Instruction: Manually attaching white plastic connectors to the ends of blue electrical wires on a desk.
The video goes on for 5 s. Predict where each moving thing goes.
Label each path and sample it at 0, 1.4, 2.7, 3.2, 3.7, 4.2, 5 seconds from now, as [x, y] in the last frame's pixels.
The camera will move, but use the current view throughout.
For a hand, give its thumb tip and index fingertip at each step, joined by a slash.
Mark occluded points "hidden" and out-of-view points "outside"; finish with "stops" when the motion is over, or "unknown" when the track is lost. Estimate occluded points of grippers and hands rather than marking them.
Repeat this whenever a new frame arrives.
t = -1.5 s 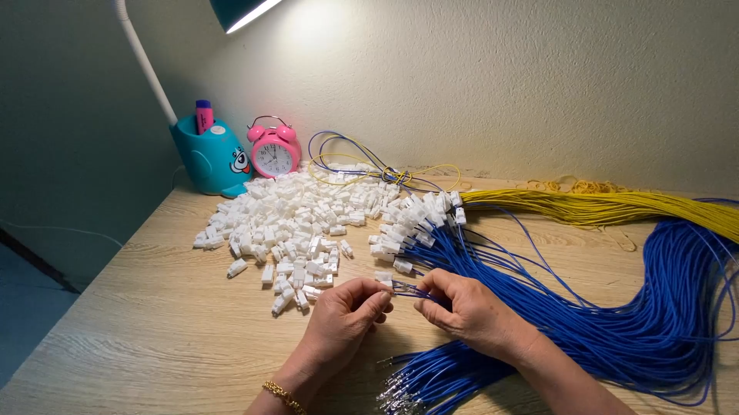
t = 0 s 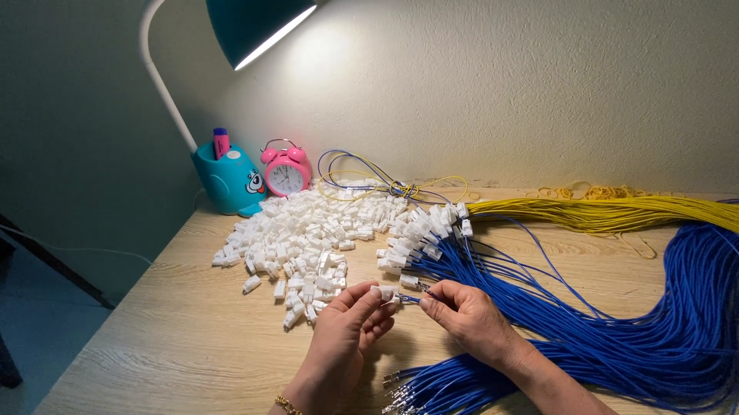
small bunch of blue wires: [432, 294] [438, 303] [464, 257] [424, 297] [428, 296] [421, 304] [421, 304]
left hand: [377, 291]/[375, 287] [388, 302]/[386, 297] [376, 292]/[373, 281] [327, 286]/[327, 274] [328, 284]/[332, 267] [397, 306]/[396, 299] [397, 303]/[397, 317]
right hand: [421, 302]/[425, 311] [426, 308]/[436, 315] [459, 270]/[450, 259] [421, 304]/[413, 294] [420, 304]/[417, 294] [414, 312]/[415, 315] [414, 308]/[417, 314]

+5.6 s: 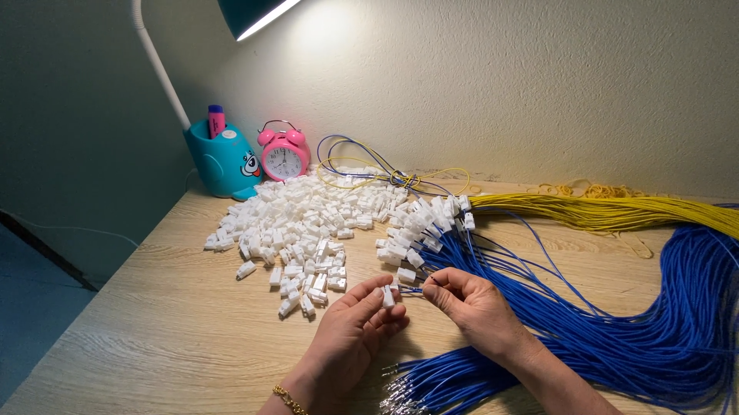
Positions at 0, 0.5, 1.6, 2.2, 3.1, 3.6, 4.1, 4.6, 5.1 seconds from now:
white plastic connector: [388, 296] [386, 295] [391, 293] [395, 298] [407, 295] [389, 292] [389, 292] hidden hidden
small bunch of blue wires: [432, 288] [432, 291] [426, 298] [426, 300] [428, 295] [437, 272] [430, 294] [422, 302] [419, 309]
left hand: [383, 291]/[390, 279] [383, 289]/[381, 279] [385, 291]/[379, 282] [394, 295]/[383, 288] [402, 299]/[398, 285] [339, 286]/[341, 286] [346, 292]/[350, 302] [394, 300]/[402, 297] [403, 304]/[401, 318]
right hand: [424, 289]/[423, 295] [423, 293]/[423, 301] [420, 301]/[429, 316] [420, 301]/[431, 315] [420, 297]/[424, 314] [438, 277]/[426, 267] [422, 298]/[430, 307] [414, 309]/[424, 313] [416, 313]/[418, 316]

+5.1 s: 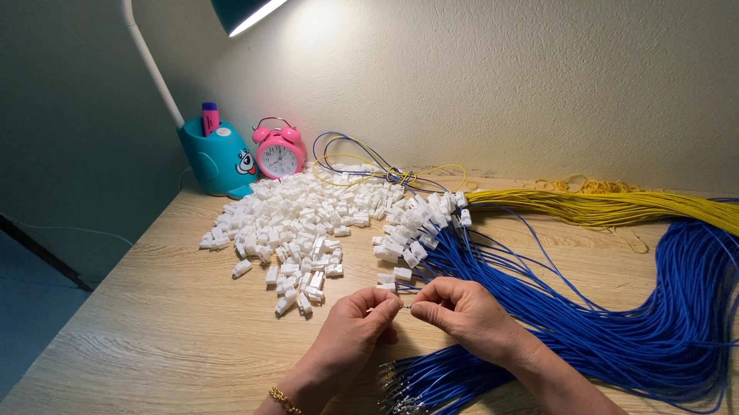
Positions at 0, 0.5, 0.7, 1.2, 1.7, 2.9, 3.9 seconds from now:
white plastic connector: hidden [386, 299] [387, 296] [390, 298] [390, 299] [402, 302] [405, 304]
small bunch of blue wires: [416, 305] [422, 291] [422, 290] [422, 293] [421, 297] [421, 305] [420, 306]
left hand: [399, 301]/[398, 315] [390, 302]/[395, 285] [388, 298]/[392, 279] [382, 291]/[394, 286] [398, 310]/[393, 284] [396, 304]/[391, 281] [399, 304]/[395, 285]
right hand: [413, 309]/[415, 313] [420, 292]/[417, 297] [421, 292]/[420, 296] [420, 295]/[420, 301] [419, 297]/[422, 305] [415, 304]/[420, 310] [414, 309]/[414, 311]

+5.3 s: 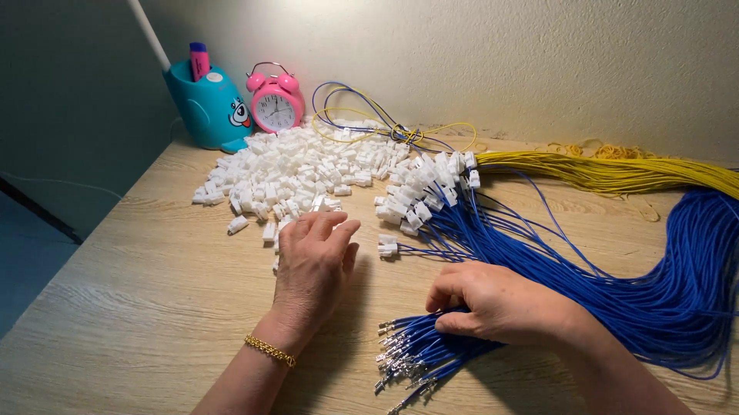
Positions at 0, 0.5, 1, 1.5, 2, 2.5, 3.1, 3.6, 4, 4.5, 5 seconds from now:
small bunch of blue wires: [439, 323] [450, 335] [430, 261] [432, 253] [430, 254] [435, 250] [434, 253] [443, 244] [439, 246] [439, 246] [448, 243]
left hand: [348, 247]/[357, 225] [390, 266]/[398, 258] [381, 242]/[396, 244] [394, 255]/[399, 253] [402, 264]/[407, 253] [400, 261]/[404, 254] [403, 261]/[407, 262] [368, 241]/[368, 230] [332, 244]/[340, 244] [351, 242]/[358, 239] [399, 268]/[400, 249]
right hand: [439, 328]/[434, 317] [454, 349]/[450, 338] [433, 275]/[435, 281] [430, 261]/[443, 282] [429, 263]/[439, 285] [425, 261]/[433, 271] [419, 264]/[422, 273] [427, 256]/[435, 267] [424, 256]/[433, 266] [423, 257]/[432, 269] [431, 256]/[442, 267]

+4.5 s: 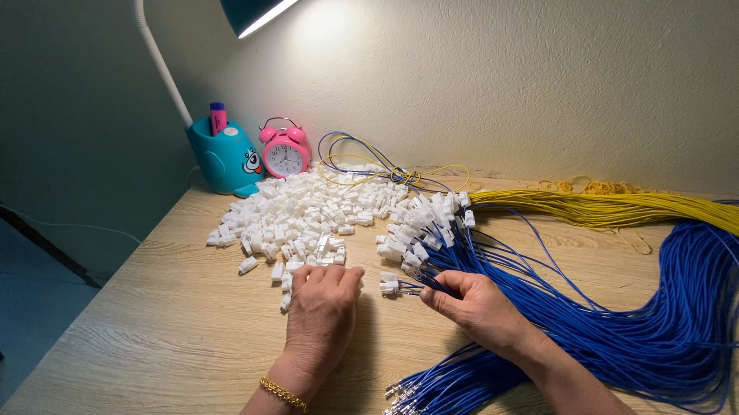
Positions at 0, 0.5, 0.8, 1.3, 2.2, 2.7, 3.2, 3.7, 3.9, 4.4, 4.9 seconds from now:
blue wire with metal terminal: hidden [422, 293] [422, 295] [422, 300] [421, 301] [419, 301] [419, 301] [422, 299] [426, 332] stops
left hand: [353, 280]/[359, 278] [398, 305]/[399, 286] [399, 305]/[400, 287] [400, 308]/[400, 287] [407, 313]/[404, 295] [404, 312]/[404, 293] [411, 314]/[408, 294] [390, 300]/[395, 286] [401, 296]/[399, 279] [403, 295]/[407, 291] [405, 297]/[406, 301]
right hand: [421, 294]/[430, 305] [428, 293]/[439, 303] [428, 295]/[439, 305] [426, 299]/[441, 310] [424, 299]/[435, 311] [422, 301]/[431, 312] [424, 298]/[433, 309] [429, 282]/[452, 303] [419, 295]/[436, 316] [422, 294]/[431, 306] [424, 295]/[435, 310]

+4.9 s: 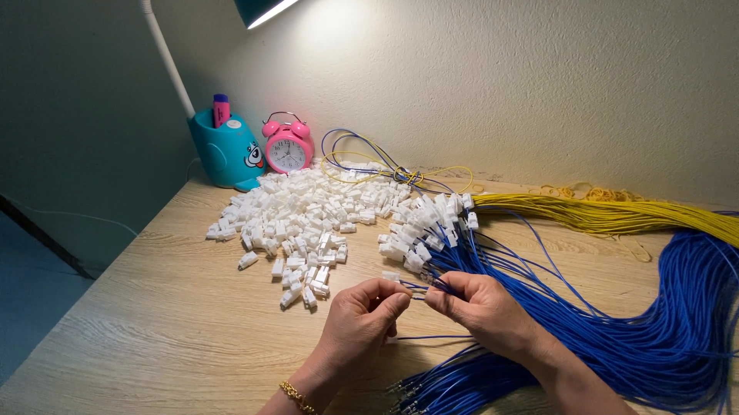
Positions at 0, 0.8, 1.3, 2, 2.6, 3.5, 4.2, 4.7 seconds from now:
white plastic connector: hidden hidden hidden [395, 280] [404, 284] [410, 290] [396, 319] [396, 319]
left hand: [408, 296]/[409, 300] [345, 255]/[336, 256] [382, 249]/[390, 235] [388, 278]/[388, 272] [395, 278]/[396, 285] [404, 285]/[404, 285] [400, 284]/[400, 277] [411, 284]/[410, 286]
right hand: [427, 295]/[438, 310] [426, 289]/[442, 307] [429, 284]/[440, 302] [434, 291]/[456, 306] [433, 292]/[451, 308] [428, 297]/[450, 312] [433, 282]/[438, 298] [421, 300]/[417, 305]

